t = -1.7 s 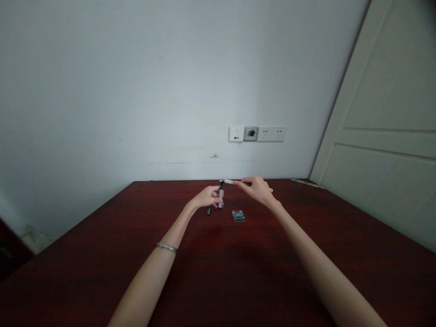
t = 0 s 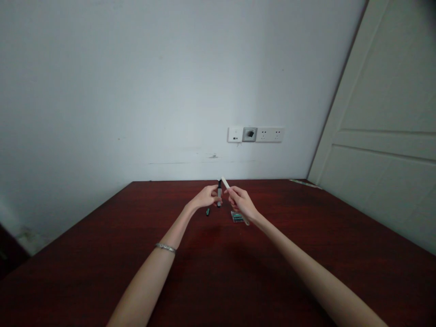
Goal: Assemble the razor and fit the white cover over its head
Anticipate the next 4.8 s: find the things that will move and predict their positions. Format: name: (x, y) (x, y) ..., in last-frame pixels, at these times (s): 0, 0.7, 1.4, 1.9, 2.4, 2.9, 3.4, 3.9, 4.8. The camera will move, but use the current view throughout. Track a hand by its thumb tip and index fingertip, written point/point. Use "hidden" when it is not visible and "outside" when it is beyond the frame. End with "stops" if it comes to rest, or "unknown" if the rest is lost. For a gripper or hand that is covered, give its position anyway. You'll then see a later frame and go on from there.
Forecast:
white toothbrush: (235, 200) (233, 203) (229, 206) (247, 186) (242, 187) (249, 187) (238, 194) (236, 199) (236, 201)
right hand: (228, 190)/(226, 194) (226, 191)/(225, 197) (223, 196)/(222, 203) (233, 179)/(244, 190) (228, 182)/(237, 192) (236, 181)/(243, 192) (230, 185)/(228, 191) (227, 189)/(226, 196) (231, 186)/(233, 194)

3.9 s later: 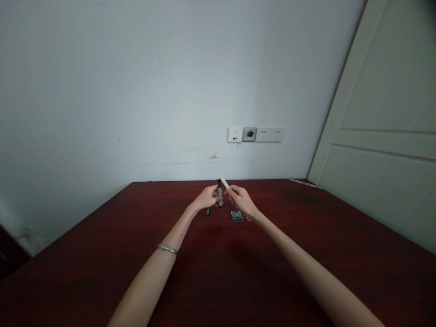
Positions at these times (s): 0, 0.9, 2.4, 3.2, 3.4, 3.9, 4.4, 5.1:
white toothbrush: (236, 199) (236, 202) (230, 206) (237, 203) (243, 195) (243, 187) stops
left hand: (223, 199)/(223, 194) (225, 200)/(225, 195) (225, 200)/(224, 196) (222, 198)/(222, 192) (218, 195)/(221, 194) stops
right hand: (227, 189)/(226, 196) (231, 187)/(233, 195) (223, 193)/(224, 202) (232, 189)/(231, 199) (236, 181)/(241, 198) (230, 180)/(235, 189) stops

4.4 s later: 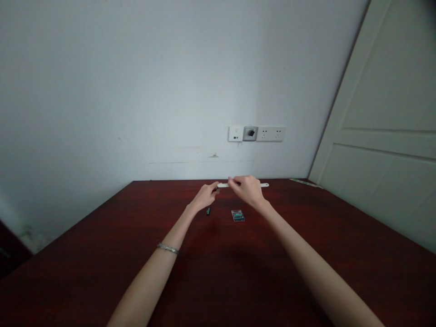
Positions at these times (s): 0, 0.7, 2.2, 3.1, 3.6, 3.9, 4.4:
white toothbrush: (243, 185) (245, 185) (241, 182) (247, 184) (240, 197) (236, 200) (231, 207)
left hand: (217, 192)/(222, 190) (217, 192)/(222, 189) (222, 200)/(221, 196) (221, 199)/(219, 195) stops
right hand: (230, 179)/(235, 188) (233, 178)/(237, 187) (226, 178)/(230, 183) (237, 178)/(238, 183) (233, 188)/(231, 183) (231, 191)/(230, 187) (227, 196)/(228, 194)

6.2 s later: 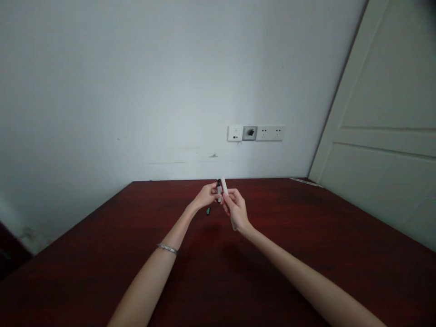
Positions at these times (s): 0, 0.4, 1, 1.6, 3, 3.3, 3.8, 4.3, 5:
grey and black razor handle: (219, 192) (213, 187) (211, 186) (211, 187) (219, 194) stops
white toothbrush: (228, 203) (238, 198) (237, 206) (231, 232) stops
left hand: (221, 197)/(223, 191) (216, 193)/(215, 189) (213, 193)/(214, 188) (213, 194)/(213, 189) (219, 201)/(220, 197) stops
right hand: (225, 193)/(225, 195) (235, 188)/(230, 187) (230, 199)/(229, 199) (227, 233)/(223, 236) (239, 213)/(237, 215) stops

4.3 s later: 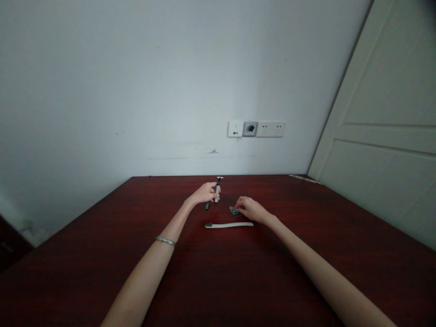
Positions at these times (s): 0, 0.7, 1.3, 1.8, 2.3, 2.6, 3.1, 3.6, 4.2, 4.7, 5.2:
teal and black razor blade cartridge: hidden (237, 209) (232, 185) (228, 187) (227, 187) (228, 186) (226, 187) (230, 182) (228, 174) stops
left hand: (218, 197)/(220, 193) (221, 196)/(220, 192) (220, 195)/(219, 189) (222, 193)/(221, 186) (221, 193)/(220, 189) (220, 193)/(220, 188) (220, 193)/(220, 188) (222, 194)/(220, 189) (228, 199)/(227, 189) (233, 195)/(225, 196) (232, 193)/(225, 195)
right hand: (238, 208)/(236, 211) (237, 207)/(236, 209) (233, 186)/(232, 188) (229, 188)/(228, 187) (230, 187)/(229, 186) (230, 189)/(229, 185) (229, 187)/(229, 185) (233, 180)/(232, 182) (233, 173)/(233, 175) (230, 172)/(230, 175) (228, 173)/(227, 175)

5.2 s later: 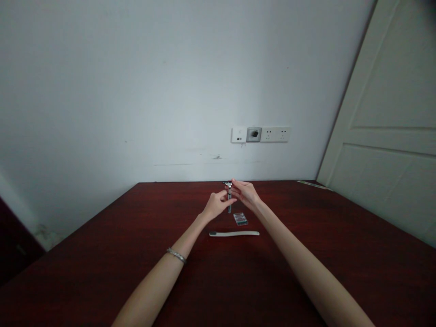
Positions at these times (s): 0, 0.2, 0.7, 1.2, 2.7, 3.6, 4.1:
grey and black razor handle: (230, 198) (230, 198) (229, 199) (230, 199) (229, 198) (220, 190) (221, 193)
teal and black razor blade cartridge: (228, 183) (228, 183) (228, 182) (228, 183) (228, 182) (216, 173) (217, 176)
left hand: (235, 200)/(229, 202) (235, 200)/(230, 202) (235, 200)/(231, 200) (235, 201)/(231, 201) (235, 199)/(234, 196) (222, 188)/(223, 186) (222, 190)/(225, 184)
right hand: (231, 180)/(230, 182) (231, 180)/(230, 182) (232, 180)/(230, 183) (231, 180)/(230, 183) (233, 180)/(231, 182) (228, 191)/(228, 192) (220, 200)/(224, 204)

